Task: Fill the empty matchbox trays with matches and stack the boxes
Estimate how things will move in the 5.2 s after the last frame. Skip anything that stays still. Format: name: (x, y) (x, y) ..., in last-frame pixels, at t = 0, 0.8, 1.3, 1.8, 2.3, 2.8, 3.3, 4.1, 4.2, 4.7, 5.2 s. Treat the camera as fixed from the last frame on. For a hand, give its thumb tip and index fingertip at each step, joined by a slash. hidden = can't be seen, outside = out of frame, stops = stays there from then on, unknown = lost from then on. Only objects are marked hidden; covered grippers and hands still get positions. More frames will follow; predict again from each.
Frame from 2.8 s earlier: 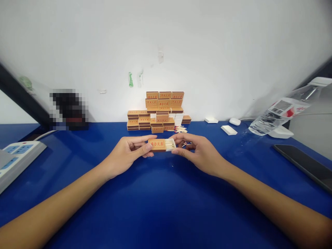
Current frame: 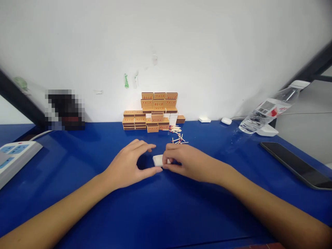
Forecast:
small bunch of red-tipped matches: (179, 140) (175, 144) (177, 143) (165, 156) (162, 161) (162, 161) (162, 161) (163, 160) (163, 160) stops
left hand: (159, 168)/(157, 148) (155, 167)/(155, 158) stops
right hand: (167, 163)/(168, 165) (177, 145)/(179, 146) (178, 144)/(180, 147) (168, 156)/(168, 158) (167, 155)/(165, 157) (174, 154)/(175, 157) (169, 159)/(171, 162) (176, 153)/(176, 154) (176, 154)/(175, 155) (176, 155)/(173, 156) (170, 150)/(169, 153)

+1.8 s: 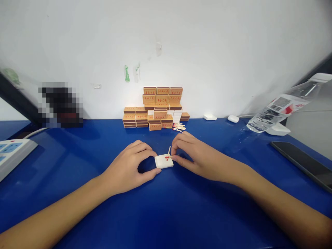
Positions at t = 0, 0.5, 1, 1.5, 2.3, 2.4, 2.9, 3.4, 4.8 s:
small bunch of red-tipped matches: (169, 156) (166, 161) (166, 162) (166, 162) (167, 161) (167, 161) (165, 161) (164, 162) (161, 158)
right hand: (173, 156)/(173, 158) (171, 155)/(169, 157) (179, 154)/(180, 157) (173, 160)/(175, 162) (182, 154)/(181, 155) (182, 154)/(181, 155) (182, 155)/(178, 156) (175, 150)/(174, 152) (182, 160)/(184, 162)

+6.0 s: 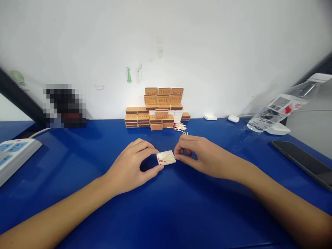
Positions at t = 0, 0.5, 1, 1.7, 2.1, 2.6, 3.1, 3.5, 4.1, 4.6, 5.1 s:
red-tipped match: hidden hidden hidden hidden hidden (192, 145) (190, 140) (169, 165) hidden hidden hidden
small bunch of red-tipped matches: hidden hidden hidden (186, 136) (186, 136) (186, 136) (186, 136) (186, 136) (186, 136) (186, 136) (191, 141)
right hand: (178, 155)/(178, 157) (174, 157)/(174, 159) (172, 162)/(172, 164) (172, 161)/(171, 163) (174, 160)/(172, 163) (198, 136)/(199, 136) (189, 141)/(194, 144) (174, 158)/(175, 161) (193, 134)/(195, 138) (190, 134)/(183, 135) (193, 138)/(196, 143)

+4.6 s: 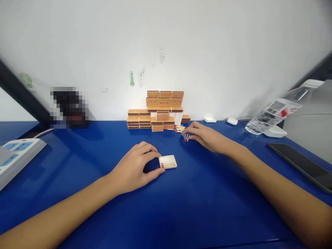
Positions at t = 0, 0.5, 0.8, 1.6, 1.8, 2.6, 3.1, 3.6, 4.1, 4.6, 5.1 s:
small bunch of red-tipped matches: (186, 137) (191, 142) (191, 142) (168, 163) (168, 163) hidden hidden hidden hidden hidden hidden
small bunch of red-tipped matches: hidden hidden hidden (180, 132) (180, 132) (180, 131) (181, 136) (168, 162) (168, 161) hidden hidden
right hand: (190, 136)/(183, 136) (192, 140)/(195, 144) (191, 140)/(196, 145) (176, 157)/(176, 161) (177, 159)/(180, 163) (182, 133)/(181, 130) (186, 135)/(187, 139) (175, 157)/(173, 162) (177, 158)/(180, 161) (174, 158)/(176, 161) (181, 132)/(181, 132)

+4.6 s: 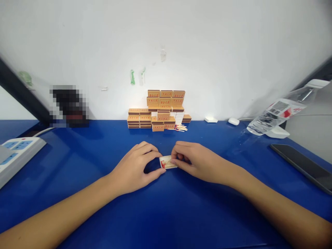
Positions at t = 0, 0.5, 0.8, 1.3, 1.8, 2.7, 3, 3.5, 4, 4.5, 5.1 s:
small bunch of red-tipped matches: (181, 129) (180, 132) (180, 132) (175, 152) (168, 161) (169, 163) (168, 164) (169, 164) (169, 163) hidden hidden
small bunch of red-tipped matches: hidden hidden hidden hidden hidden hidden hidden (181, 134) (181, 134) (172, 130) (171, 133)
right hand: (175, 158)/(177, 161) (182, 132)/(182, 132) (183, 133)/(184, 134) (181, 148)/(182, 153) (172, 157)/(170, 161) (174, 161)/(174, 164) (171, 162)/(172, 164) (170, 163)/(171, 165) (183, 136)/(181, 136) (173, 130)/(173, 131) (173, 132)/(174, 133)

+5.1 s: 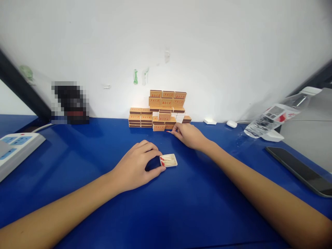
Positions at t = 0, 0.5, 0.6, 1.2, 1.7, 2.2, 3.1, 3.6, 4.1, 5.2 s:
orange matchbox sleeve: (187, 119) (187, 119) (187, 119) (187, 119) (187, 119) (187, 119) (187, 119) (187, 119) (187, 119) (159, 141)
small bunch of red-tipped matches: (172, 133) (167, 157) (166, 157) (166, 159) (168, 159) (167, 160) (168, 161) hidden hidden hidden
left hand: (164, 167)/(164, 158) (164, 167)/(163, 157) (163, 166)/(163, 157) (164, 166)/(164, 159) (164, 167)/(163, 157) (164, 167)/(163, 158) (165, 169)/(164, 159) (164, 165)/(164, 157) (165, 164)/(165, 157) (157, 149)/(156, 137)
right hand: (173, 133)/(174, 134) (174, 154)/(177, 157) (172, 157)/(175, 160) (165, 158)/(167, 161) (171, 156)/(172, 160) (169, 158)/(169, 162) (175, 158)/(171, 162) (213, 118)/(213, 120) (188, 119)/(193, 123) (172, 156)/(170, 144)

